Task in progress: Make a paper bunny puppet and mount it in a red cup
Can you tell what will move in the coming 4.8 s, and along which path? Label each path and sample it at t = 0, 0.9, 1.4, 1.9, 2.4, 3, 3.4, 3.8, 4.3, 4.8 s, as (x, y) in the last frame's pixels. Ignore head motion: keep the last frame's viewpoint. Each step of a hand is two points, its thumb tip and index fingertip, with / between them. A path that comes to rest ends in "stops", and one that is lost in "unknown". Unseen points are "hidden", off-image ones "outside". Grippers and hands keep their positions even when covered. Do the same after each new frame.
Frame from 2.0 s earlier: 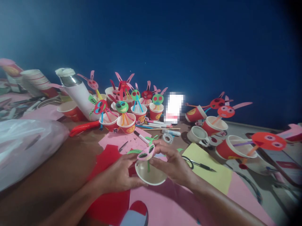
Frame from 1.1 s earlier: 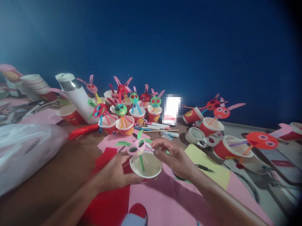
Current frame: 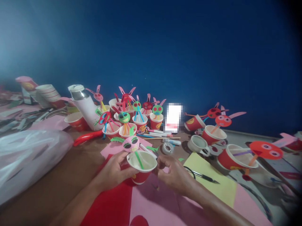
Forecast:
red paper cup: (141, 167) (141, 167) (149, 178) (147, 177) (146, 175) (143, 167) (153, 157) (157, 151) (153, 152) (152, 155)
pink paper bunny puppet with green ears and straw: (132, 144) (130, 143) (143, 156) (145, 157) (146, 148) (140, 140) (152, 128) (157, 125) (154, 127) (153, 130)
left hand: (141, 168)/(140, 156) (139, 165)/(139, 157) (147, 180)/(148, 162) (144, 179)/(146, 166) (143, 178)/(145, 159) (139, 169)/(134, 143) (121, 147)/(125, 140) (128, 148)/(130, 147) (127, 149)/(130, 148) (128, 150)/(130, 150)
right hand: (159, 170)/(159, 173) (161, 163)/(159, 165) (151, 169)/(149, 166) (156, 170)/(155, 173) (154, 167)/(151, 163) (147, 175)/(150, 142) (159, 157)/(161, 134) (161, 152)/(168, 130) (159, 157)/(165, 132) (155, 159)/(165, 135)

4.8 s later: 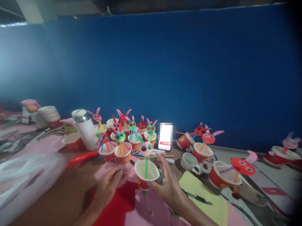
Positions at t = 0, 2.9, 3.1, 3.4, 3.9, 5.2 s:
red paper cup: (146, 175) (150, 171) (147, 175) (143, 182) (141, 186) (142, 188)
pink paper bunny puppet with green ears and straw: (147, 149) (151, 146) (145, 151) (139, 159) (136, 165) (138, 166)
left hand: (123, 171)/(125, 170) (130, 162)/(133, 162) (132, 162)/(134, 161) (139, 168)/(140, 159) (142, 174)/(143, 173) (143, 173)/(145, 174)
right hand: (148, 180)/(157, 154) (154, 177)/(160, 153) (150, 183)/(156, 156) (146, 191)/(151, 161) (144, 196)/(148, 164) (146, 200)/(147, 166)

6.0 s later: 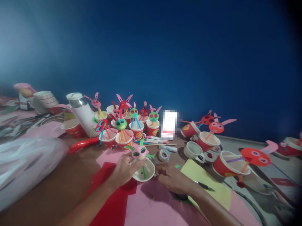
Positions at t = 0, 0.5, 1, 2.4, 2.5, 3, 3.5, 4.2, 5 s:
red paper cup: (144, 171) (143, 172) (143, 174) (143, 168) (142, 168) (145, 161) (142, 160) stops
pink paper bunny puppet with green ears and straw: (140, 154) (140, 156) (141, 157) (140, 149) (136, 146) (144, 138) (141, 136) (138, 145) (145, 138)
left hand: (144, 161)/(146, 162) (145, 162)/(144, 170) (145, 162)/(147, 166) (142, 170)/(145, 155) (141, 170)/(142, 151) (142, 172)/(138, 145) (141, 166)/(138, 145) (142, 167)/(139, 149) (144, 168)/(139, 147)
right hand: (159, 179)/(161, 182) (155, 178)/(154, 183) (146, 187)/(147, 160) (146, 176)/(144, 163) (148, 174)/(145, 162) (151, 169)/(148, 158) (154, 166)/(153, 164) (151, 169)/(155, 174) (150, 167)/(150, 155)

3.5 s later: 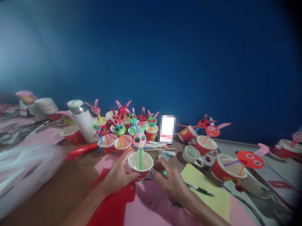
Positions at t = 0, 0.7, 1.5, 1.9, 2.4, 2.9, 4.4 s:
red paper cup: (141, 165) (138, 167) (138, 166) (142, 169) (143, 169) (147, 175) (150, 185)
pink paper bunny puppet with green ears and straw: (140, 141) (137, 150) (144, 143) (147, 146) (147, 146) (149, 152) (148, 165)
left hand: (140, 172)/(137, 150) (141, 172)/(137, 155) (143, 174)/(138, 153) (147, 179)/(140, 156) (148, 180)/(140, 155) (149, 187)/(140, 154) (155, 198)/(147, 167)
right hand: (152, 171)/(152, 169) (150, 174)/(154, 179) (149, 172)/(149, 160) (149, 179)/(148, 158) (149, 179)/(148, 159) (153, 166)/(148, 161) (151, 175)/(151, 176)

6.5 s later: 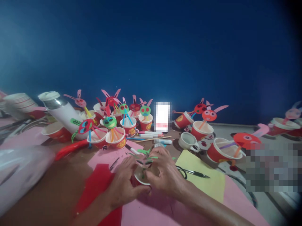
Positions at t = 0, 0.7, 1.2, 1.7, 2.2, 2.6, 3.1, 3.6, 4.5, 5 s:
red paper cup: (143, 175) (140, 166) (133, 160) (140, 169) (141, 169) (138, 166) (137, 166) (137, 168) (137, 173) (138, 176)
pink paper bunny puppet with green ears and straw: (144, 161) (137, 154) (127, 150) (140, 166) (141, 165) (137, 164) (140, 159) (128, 150) (134, 158) (136, 160)
left hand: (150, 186)/(148, 162) (142, 174)/(140, 159) (136, 168)/(131, 154) (143, 178)/(144, 162) (145, 178)/(143, 163) (143, 175)/(137, 161) (143, 176)/(141, 162) (134, 159)/(135, 162) (136, 164)/(139, 169) (138, 166)/(143, 162)
right hand: (148, 170)/(146, 169) (155, 160)/(157, 163) (147, 163)/(146, 164) (151, 167)/(143, 167) (158, 158)/(150, 160) (155, 179)/(142, 151) (148, 170)/(143, 166) (146, 169)/(144, 171) (144, 168)/(139, 174) (139, 168)/(140, 173)

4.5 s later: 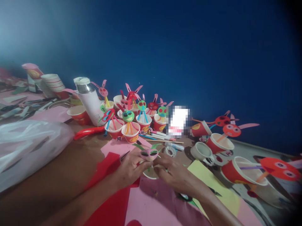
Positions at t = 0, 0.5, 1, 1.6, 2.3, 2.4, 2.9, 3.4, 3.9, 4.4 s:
red paper cup: (151, 170) (153, 174) (155, 173) (155, 172) (156, 176) (156, 176) (155, 176) (155, 177) (155, 175) (155, 172)
pink paper bunny puppet with green ears and straw: (149, 154) (152, 157) (154, 158) (152, 155) (156, 157) (155, 157) (156, 158) (155, 159) (152, 156) (155, 154)
left hand: (153, 161)/(154, 167) (154, 164)/(159, 161) (155, 164)/(159, 163) (153, 163)/(156, 163) (155, 165)/(158, 165) (155, 165)/(158, 164) (155, 165)/(159, 163) (156, 165)/(158, 167) (155, 164)/(156, 169) (154, 163)/(154, 169)
right hand: (159, 167)/(152, 172) (153, 166)/(154, 171) (158, 167)/(153, 170) (159, 167)/(158, 173) (160, 169)/(158, 175) (160, 169)/(159, 176) (160, 169)/(158, 175) (161, 169)/(160, 175) (164, 172)/(164, 176) (167, 172)/(161, 165)

